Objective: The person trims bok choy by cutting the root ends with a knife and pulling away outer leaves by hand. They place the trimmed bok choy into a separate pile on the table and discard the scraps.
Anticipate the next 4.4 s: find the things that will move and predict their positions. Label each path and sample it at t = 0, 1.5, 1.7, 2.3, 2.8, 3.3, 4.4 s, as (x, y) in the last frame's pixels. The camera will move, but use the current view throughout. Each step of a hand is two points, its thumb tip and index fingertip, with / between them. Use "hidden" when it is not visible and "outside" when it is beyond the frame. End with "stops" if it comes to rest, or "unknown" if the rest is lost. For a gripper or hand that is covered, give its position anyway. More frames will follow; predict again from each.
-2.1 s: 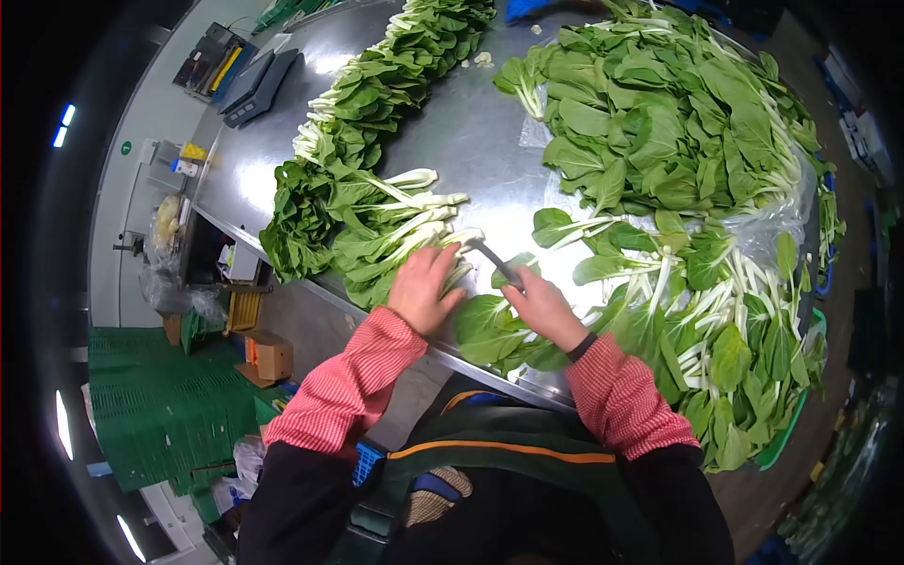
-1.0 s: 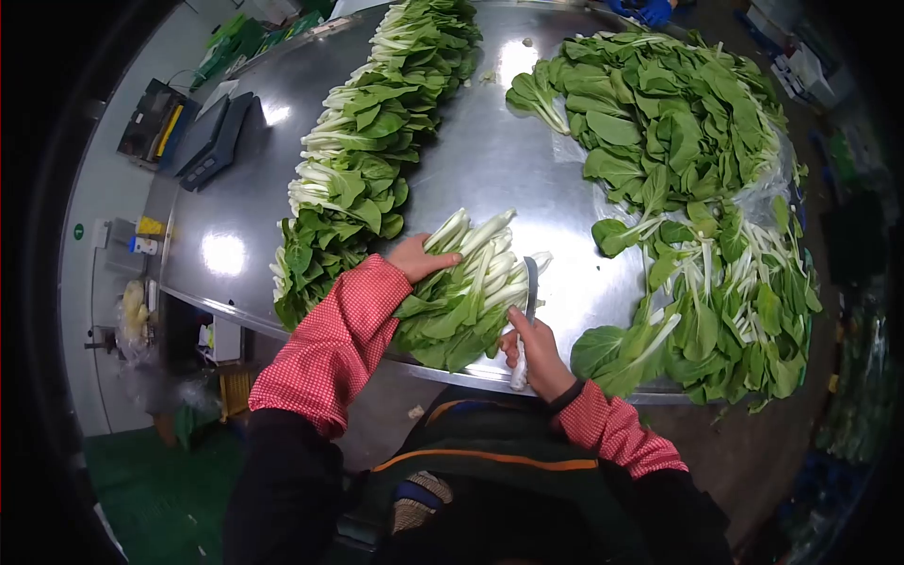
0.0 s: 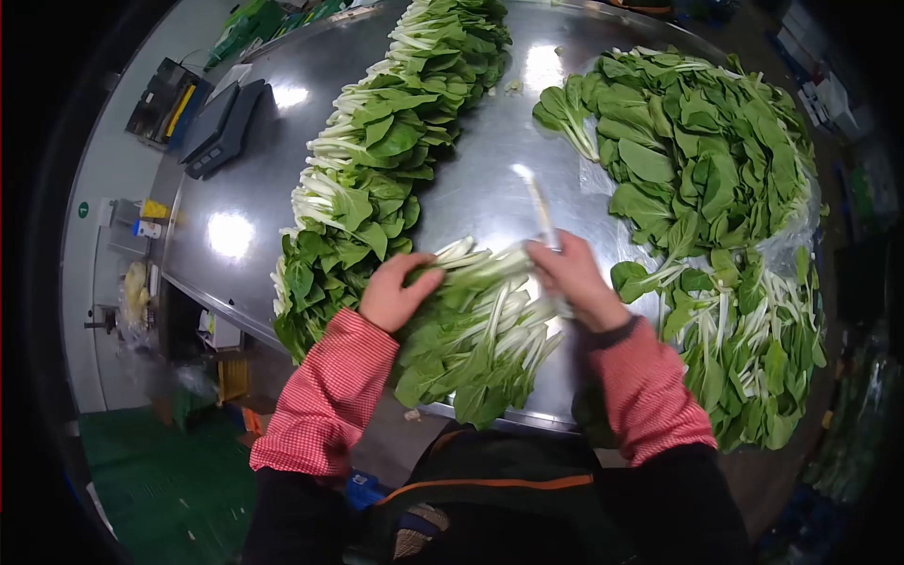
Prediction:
curved knife: (548, 233) (182, 165) (214, 180) (259, 213) hidden hidden (828, 357)
bunch of trimmed bok choy: (477, 322) (149, 212) (183, 220) (221, 202) hidden hidden hidden
pile of loose bok choy leaves: (742, 339) (742, 339) (742, 339) (742, 339) (742, 339) (753, 362) (812, 361)
left hand: (438, 277)/(428, 258) (155, 202)/(171, 177) (200, 206)/(213, 197) (214, 244)/(201, 243) (566, 304)/(582, 264) (756, 334)/(763, 283) (787, 378)/(789, 358)
right hand: (528, 245)/(534, 253) (166, 184)/(185, 175) (199, 197)/(216, 192) (280, 232)/(286, 187) (648, 377)/(663, 351) (688, 389)/(693, 381) (822, 362)/(821, 357)

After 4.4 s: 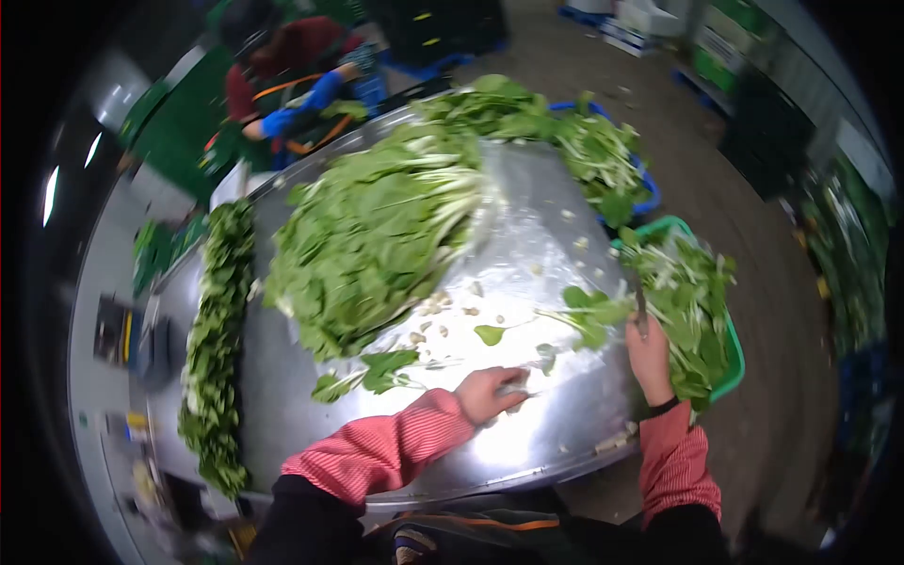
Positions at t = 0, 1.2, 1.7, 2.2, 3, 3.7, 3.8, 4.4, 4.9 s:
curved knife: (641, 308) (456, 244) (559, 347) (543, 319) (588, 369) (526, 314) (538, 320) (551, 368) (558, 362)
armful of untrimmed bok choy: (403, 233) (407, 247) (427, 351) stops
bok choy head: hidden hidden (486, 369) (494, 365) (536, 417) (451, 411) (463, 401) (490, 401) (464, 401)
bok choy head: hidden hidden hidden hidden (516, 360) (497, 371) (499, 379) (512, 416) (478, 421)
left hand: (521, 396)/(523, 370) (371, 236)/(341, 223) (351, 407)/(328, 378) (470, 392)/(464, 363) (547, 389)/(559, 372) (474, 399)/(471, 385) (489, 396)/(481, 372) (526, 402)/(525, 381) (496, 409)/(478, 358)
right hand: (629, 324)/(630, 317) (435, 235)/(436, 251) (543, 367)/(554, 361) (520, 338)/(527, 328) (575, 392)/(573, 379) (514, 332)/(529, 326) (520, 343)/(534, 337) (573, 373)/(576, 367) (547, 396)/(554, 385)

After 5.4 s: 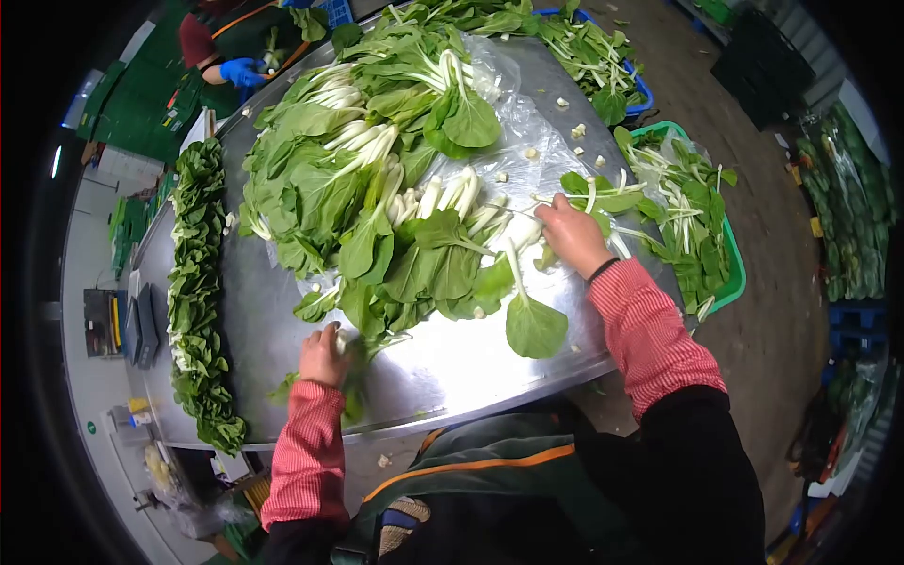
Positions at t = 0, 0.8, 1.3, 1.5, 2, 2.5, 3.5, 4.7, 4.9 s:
curved knife: (578, 248) (587, 263) (567, 226) (531, 232) (542, 270) (495, 195) (541, 216) (487, 260) (489, 164)
bok choy head: (336, 360) (326, 384) stops
bok choy head: (506, 247) (559, 321) (545, 324) (515, 317) (498, 314) (439, 343) (496, 285) (476, 313) (432, 316)
bok choy head: hidden hidden hidden hidden hidden (476, 228) (527, 259) (490, 320) (447, 333)
left hand: (345, 351)/(337, 326) (557, 291)/(564, 276) (482, 254)/(486, 245) (512, 284)/(513, 268) (491, 321)/(495, 310) (445, 339)/(452, 332) (513, 276)/(511, 234) (494, 311)/(502, 289) (454, 305)/(460, 299)
right hand: (550, 227)/(545, 219) (601, 278)/(602, 270) (546, 254)/(560, 267) (515, 263)/(525, 265) (546, 306)/(550, 309) (512, 213)/(508, 198) (544, 250)/(546, 230) (484, 289)/(487, 298) (472, 182)/(494, 177)

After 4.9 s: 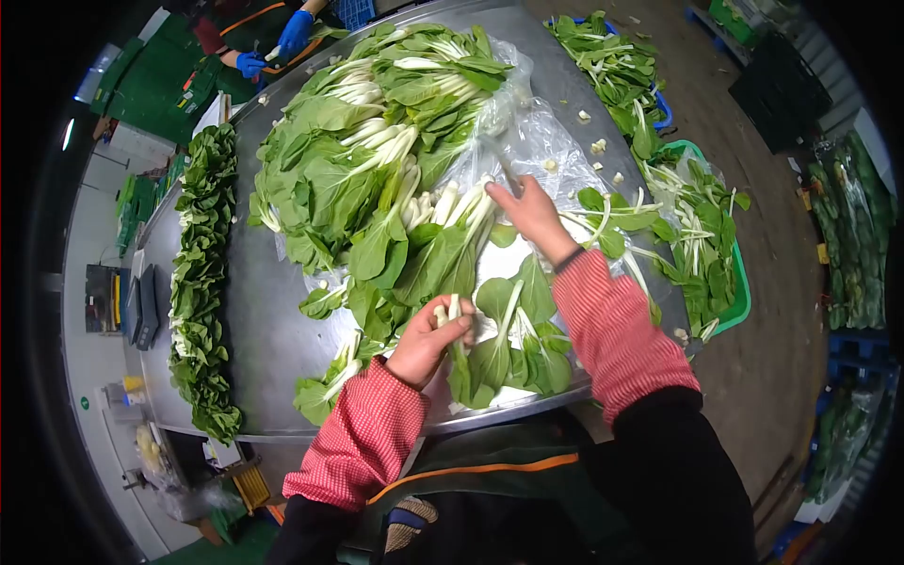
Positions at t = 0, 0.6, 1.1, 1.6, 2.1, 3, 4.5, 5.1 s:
curved knife: (508, 174) (549, 221) (569, 261) (527, 262) (461, 228) (505, 281) (584, 236) (511, 190)
bok choy head: (445, 328) (475, 291) (508, 308) (474, 322) (388, 353) (297, 372) stops
bok choy head: (459, 346) (482, 306) (510, 322) (481, 332) (399, 365) (305, 377) stops
bok choy head: (469, 237) (511, 294) (532, 317) (510, 346) (400, 372) (294, 360) stops
bok choy head: hidden hidden hidden hidden hidden (477, 328) (510, 319) (466, 334)
left hand: (466, 317)/(472, 310) (510, 290)/(497, 259) (548, 319)/(528, 295) (505, 320)/(505, 298) (420, 337)/(427, 300) (486, 306)/(489, 293) (504, 288)/(508, 280) (450, 295)/(472, 290)
right hand: (491, 192)/(512, 188) (541, 255)/(542, 234) (561, 292)/(560, 285) (521, 300)/(530, 300) (455, 262)/(461, 271) (523, 285)/(530, 283) (581, 265)/(587, 262) (493, 216)/(510, 203)

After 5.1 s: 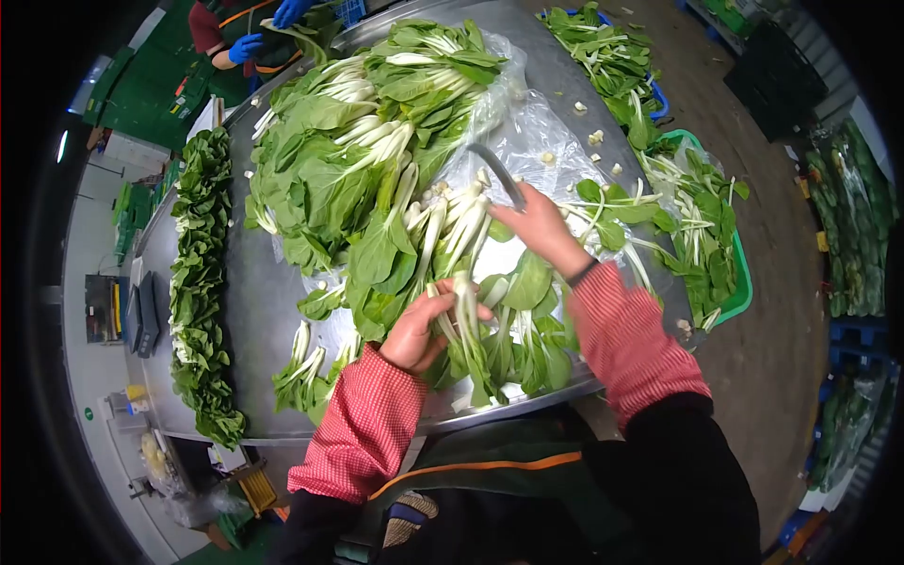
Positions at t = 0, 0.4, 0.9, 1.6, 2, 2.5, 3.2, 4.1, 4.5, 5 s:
curved knife: (508, 184) (498, 194) (532, 262) (569, 238) (524, 232) (506, 181) (514, 183) (552, 257) (533, 259) (503, 261)
bok choy head: (468, 332) (427, 299) (475, 293) (470, 297) (435, 307) (316, 346) (292, 371) stops
bok choy head: (463, 229) (463, 262) (507, 311) (492, 341) (441, 338) (324, 353) (315, 380) stops
bok choy head: hidden hidden hidden hidden hidden hidden (431, 264) (460, 277) (475, 335) (490, 337)
left hand: (450, 293)/(472, 287) (452, 292)/(437, 265) (512, 298)/(508, 281) (511, 302)/(514, 286) (464, 291)/(464, 265) (319, 332)/(317, 296) (451, 248)/(448, 225) (464, 254)/(451, 234) (473, 306)/(489, 285) (481, 312)/(465, 266)
right hand: (491, 211)/(507, 197) (482, 239)/(489, 215) (561, 271)/(563, 259) (576, 265)/(587, 237) (504, 273)/(523, 276) (495, 203)/(508, 206) (511, 214)/(514, 192) (555, 279)/(561, 274) (543, 277)/(542, 269) (492, 298)/(495, 283)

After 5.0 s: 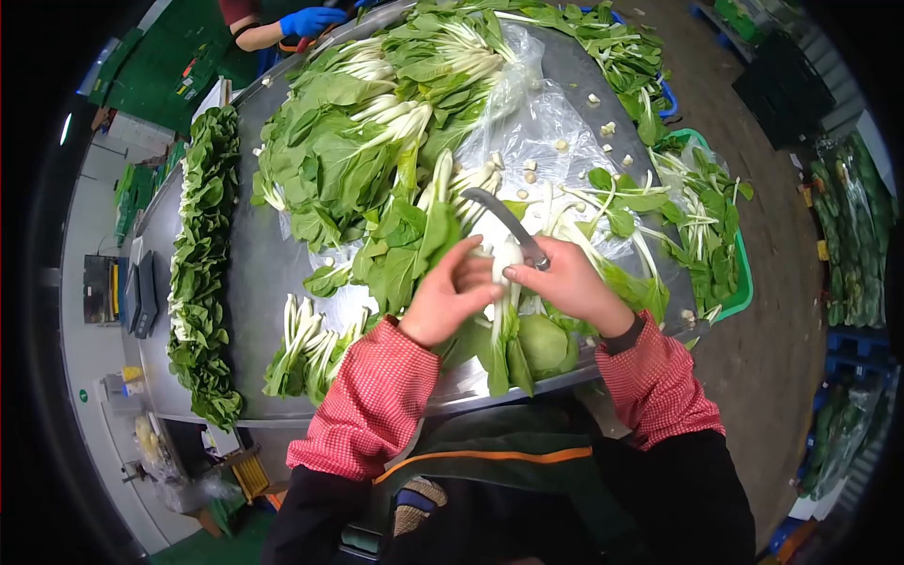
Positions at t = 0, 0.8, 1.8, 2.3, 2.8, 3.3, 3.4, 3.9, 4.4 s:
curved knife: (521, 236) (469, 208) (544, 232) (489, 152) (490, 147) (474, 164) (482, 167) (538, 101) (519, 225)
bok choy head: (506, 311) (386, 287) (436, 297) (411, 330) (419, 321) (426, 321) (423, 319) (422, 275) (447, 279)
bok choy head: hidden (449, 252) (524, 322) (439, 329) (432, 327) (440, 325) (437, 324) (438, 273) (462, 289)
bok choy head: hidden hidden (457, 204) (457, 204) (456, 202) (458, 202) (459, 205) (487, 157) (485, 288)
left hand: (497, 286)/(482, 241) (398, 238)/(403, 244) (471, 286)/(468, 269) (433, 300)/(437, 285) (446, 296)/(446, 287) (450, 295)/(449, 283) (447, 294)/(446, 282) (461, 253)/(453, 232) (496, 269)/(487, 240)
right hand: (510, 270)/(512, 258) (459, 240)/(467, 223) (521, 265)/(520, 267) (478, 169)/(497, 163) (479, 169)/(498, 156) (494, 188)/(490, 168) (500, 193)/(496, 175) (527, 130)/(533, 101) (537, 246)/(543, 222)

